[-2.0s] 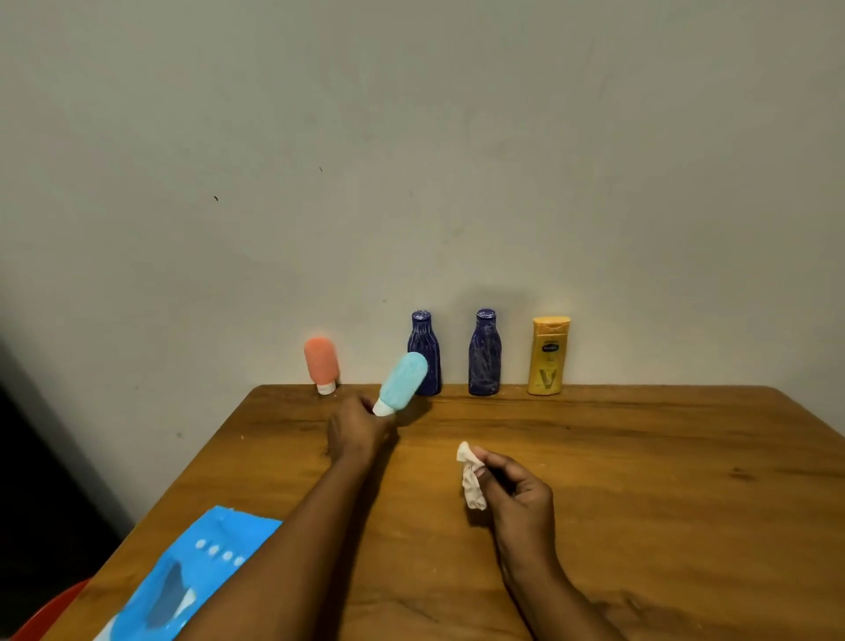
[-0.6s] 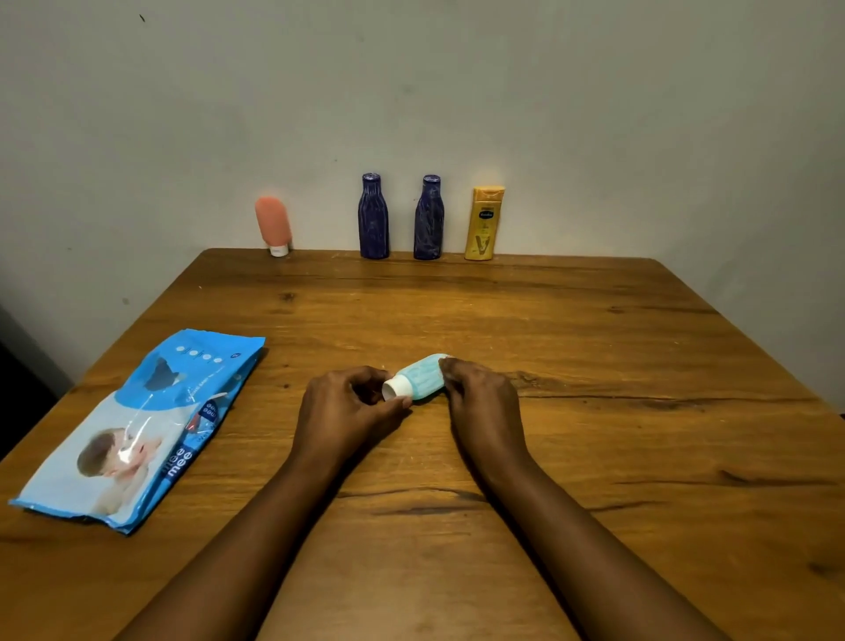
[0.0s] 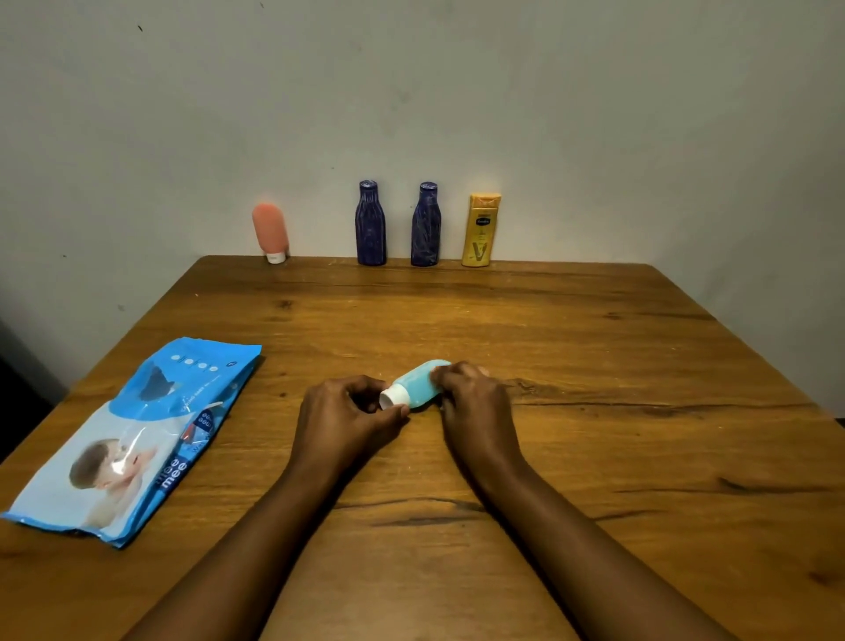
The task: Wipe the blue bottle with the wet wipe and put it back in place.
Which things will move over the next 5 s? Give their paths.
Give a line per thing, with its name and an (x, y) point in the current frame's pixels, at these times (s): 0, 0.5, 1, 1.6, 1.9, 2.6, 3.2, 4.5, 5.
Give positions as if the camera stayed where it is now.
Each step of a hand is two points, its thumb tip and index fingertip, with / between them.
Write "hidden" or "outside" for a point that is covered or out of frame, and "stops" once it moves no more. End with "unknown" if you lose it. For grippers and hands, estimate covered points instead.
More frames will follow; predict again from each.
crumpled white wet wipe: hidden hidden hidden (456, 363) (432, 367) (410, 374) hidden (414, 383) (431, 371)
left hand: (410, 409)/(395, 384) (407, 408)/(394, 390) (411, 420)/(399, 390) stops
right hand: (444, 394)/(431, 373) (427, 405)/(416, 383) (417, 416)/(407, 391) (465, 378)/(454, 363) (438, 396)/(426, 374) (419, 404)/(407, 378) (460, 378)/(451, 352) (418, 417)/(405, 376) (435, 396)/(425, 370)

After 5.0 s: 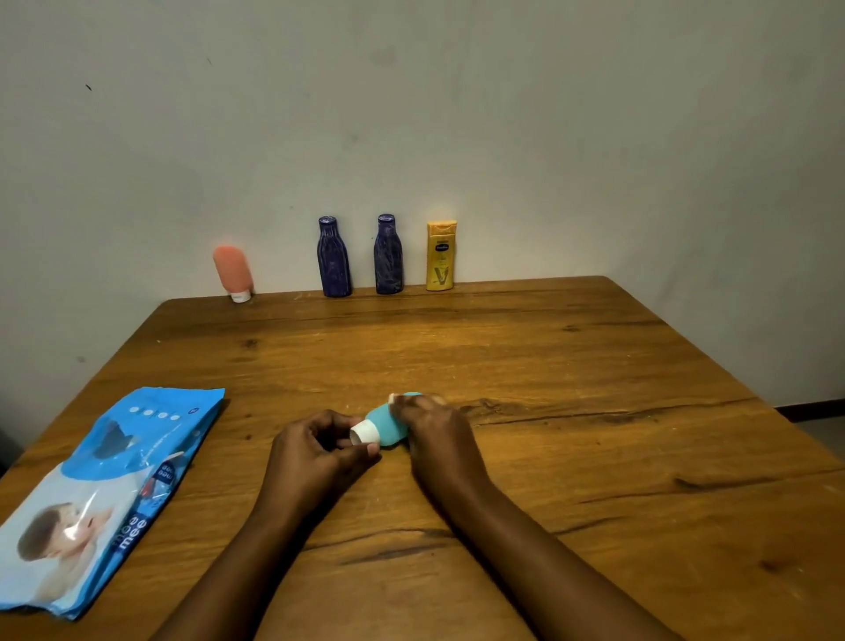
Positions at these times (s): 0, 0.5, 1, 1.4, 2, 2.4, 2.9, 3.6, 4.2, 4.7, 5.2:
light blue squeeze bottle: (391, 420) (395, 416) (379, 414) (383, 414) (381, 409) (376, 410) (380, 409) (376, 405) (375, 411) (376, 408) (383, 412)
crumpled white wet wipe: (395, 399) (373, 411) (454, 394) (444, 397) (395, 436) (390, 437) (414, 412) (380, 420) (393, 414) (371, 408) (394, 445)
left hand: (378, 454)/(369, 426) (378, 449)/(370, 428) (339, 404)/(348, 428) (362, 433)/(345, 403) (365, 426)/(354, 413) (362, 427)/(354, 417) (366, 426)/(356, 417) (361, 416)/(358, 422) (363, 417)/(360, 423) (359, 418)/(357, 427) (376, 447)/(360, 419)
right hand: (400, 424)/(389, 399) (385, 439)/(370, 410) (455, 386)/(448, 370) (446, 391)/(439, 372) (396, 432)/(380, 409) (388, 433)/(376, 409) (416, 403)/(405, 387) (383, 422)/(372, 407) (395, 415)/(383, 400) (376, 430)/(370, 416) (395, 430)/(378, 417)

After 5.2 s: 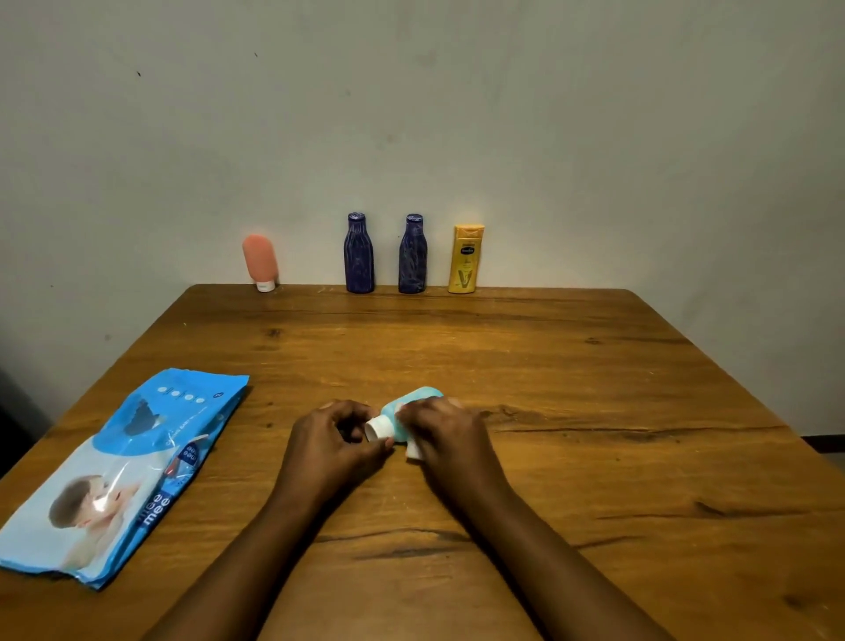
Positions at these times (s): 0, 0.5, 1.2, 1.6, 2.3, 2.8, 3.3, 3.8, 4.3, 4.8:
light blue squeeze bottle: (404, 411) (406, 414) (408, 418) (414, 412) (418, 414) (425, 412) (426, 415) (421, 414) (422, 413) (413, 413)
crumpled white wet wipe: (413, 444) (437, 421) (416, 391) (427, 386) (402, 414) (473, 393) (427, 420) (442, 402) (476, 382) (467, 421)
left hand: (395, 445)/(380, 416) (393, 445)/(380, 415) (394, 450)/(388, 413) (395, 444)/(391, 405) (399, 440)/(398, 400) (396, 439)/(398, 405) (407, 443)/(405, 414) (394, 442)/(394, 412) (392, 447)/(390, 416) (385, 423)/(380, 405)
right hand: (415, 430)/(399, 415) (441, 414)/(430, 401) (426, 416)/(413, 395) (434, 407)/(423, 386) (410, 408)/(395, 386) (473, 379)/(465, 364) (424, 413)/(409, 388) (449, 392)/(440, 380) (483, 375)/(481, 363) (469, 410)/(472, 403)

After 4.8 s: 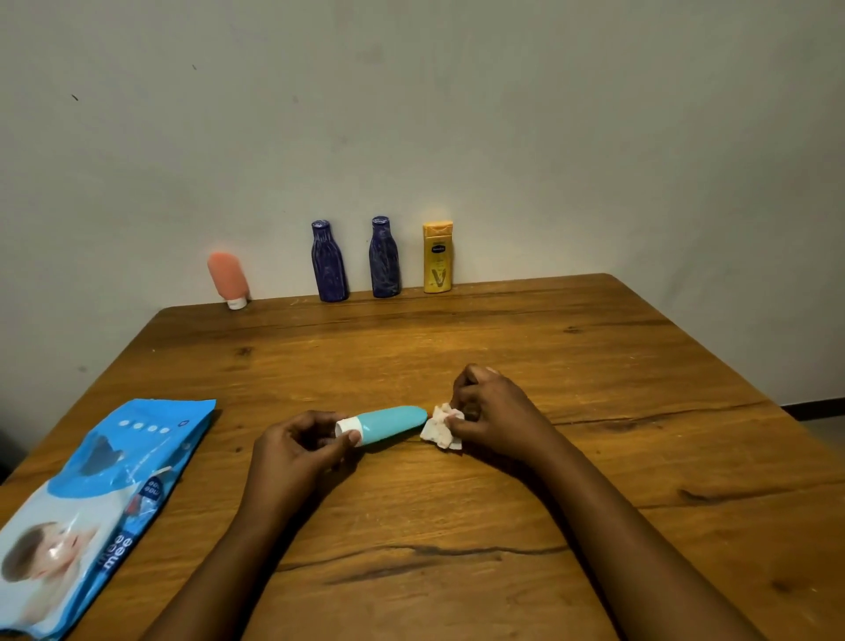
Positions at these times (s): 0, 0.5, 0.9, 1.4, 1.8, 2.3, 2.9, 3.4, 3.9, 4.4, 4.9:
light blue squeeze bottle: (384, 424) (373, 418) (375, 416) (365, 400) (368, 396) (361, 396) (370, 375) (357, 464) (355, 449) stops
crumpled white wet wipe: (442, 427) (359, 422) (400, 411) (408, 387) (437, 359) (407, 381) (404, 387) (456, 381) (424, 387) (367, 422) (370, 410)
left hand: (355, 437)/(350, 419) (345, 416)/(347, 423) (347, 416)/(348, 419) (321, 409)/(333, 412) (321, 405)/(333, 406) (316, 406)/(325, 404) (336, 439)/(356, 416) (342, 420)/(366, 407) (384, 463)/(352, 403) (370, 475)/(342, 416) (359, 466)/(342, 423)
right hand: (442, 416)/(447, 407) (364, 436)/(355, 401) (404, 403)/(398, 384) (414, 381)/(403, 357) (440, 355)/(433, 332) (404, 376)/(400, 355) (405, 388)/(398, 374) (456, 375)/(456, 358) (430, 388)/(420, 369) (371, 445)/(361, 427) (374, 435)/(364, 412)

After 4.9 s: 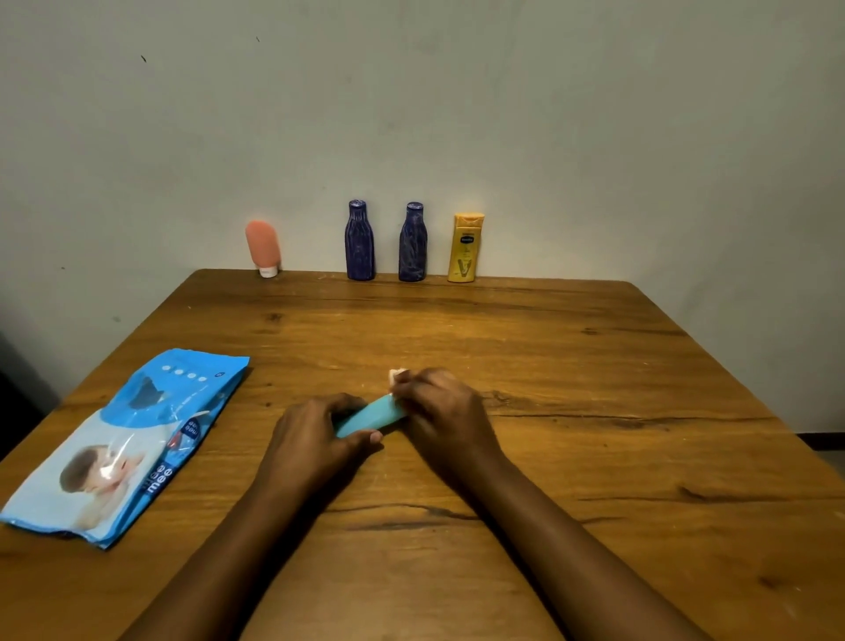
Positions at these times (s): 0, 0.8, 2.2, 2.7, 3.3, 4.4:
light blue squeeze bottle: (374, 416) (366, 401) (367, 396) (366, 389) (357, 391) (371, 382)
crumpled white wet wipe: (397, 381) (404, 404) (396, 369) (395, 361) (388, 393) (412, 372)
left hand: (381, 431)/(368, 391) (360, 387)/(355, 379) (379, 401)/(352, 364) (367, 386)/(362, 372) (347, 370)/(345, 373) (357, 376)/(365, 374)
right hand: (399, 404)/(392, 382) (404, 414)/(398, 403) (398, 388)/(390, 375) (397, 380)/(390, 369) (392, 397)/(385, 392) (419, 368)/(420, 353)

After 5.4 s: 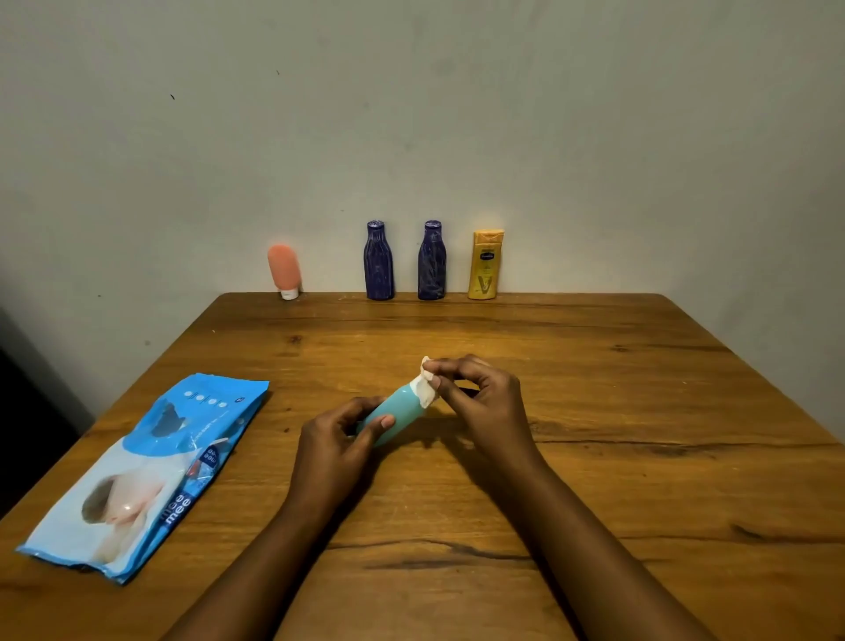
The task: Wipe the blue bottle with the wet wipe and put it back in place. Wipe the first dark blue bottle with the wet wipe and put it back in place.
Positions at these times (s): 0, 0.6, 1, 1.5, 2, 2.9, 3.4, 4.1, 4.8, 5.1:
light blue squeeze bottle: (396, 411) (396, 409) (383, 429) (392, 433) (385, 423) (378, 383) (315, 262) (330, 271) (334, 267) (337, 267)
crumpled white wet wipe: (425, 382) (444, 393) (463, 398) (465, 400) (461, 398) (454, 388) (422, 360) stops
left hand: (390, 417)/(389, 397) (384, 417)/(379, 395) (363, 433)/(391, 392) (383, 452)/(359, 431) (364, 462)/(351, 427) (350, 405)/(343, 396) (329, 278)/(312, 285) (343, 286)/(322, 291) (342, 277)/(340, 263) (363, 222)/(386, 197)
right hand: (434, 377)/(426, 364) (448, 385)/(439, 378) (465, 386)/(460, 379) (466, 391)/(464, 384) (468, 387)/(464, 378) (458, 382)/(455, 373) (423, 360)/(419, 351) (418, 365)/(414, 352) (426, 356)/(421, 348) (426, 357)/(421, 349)

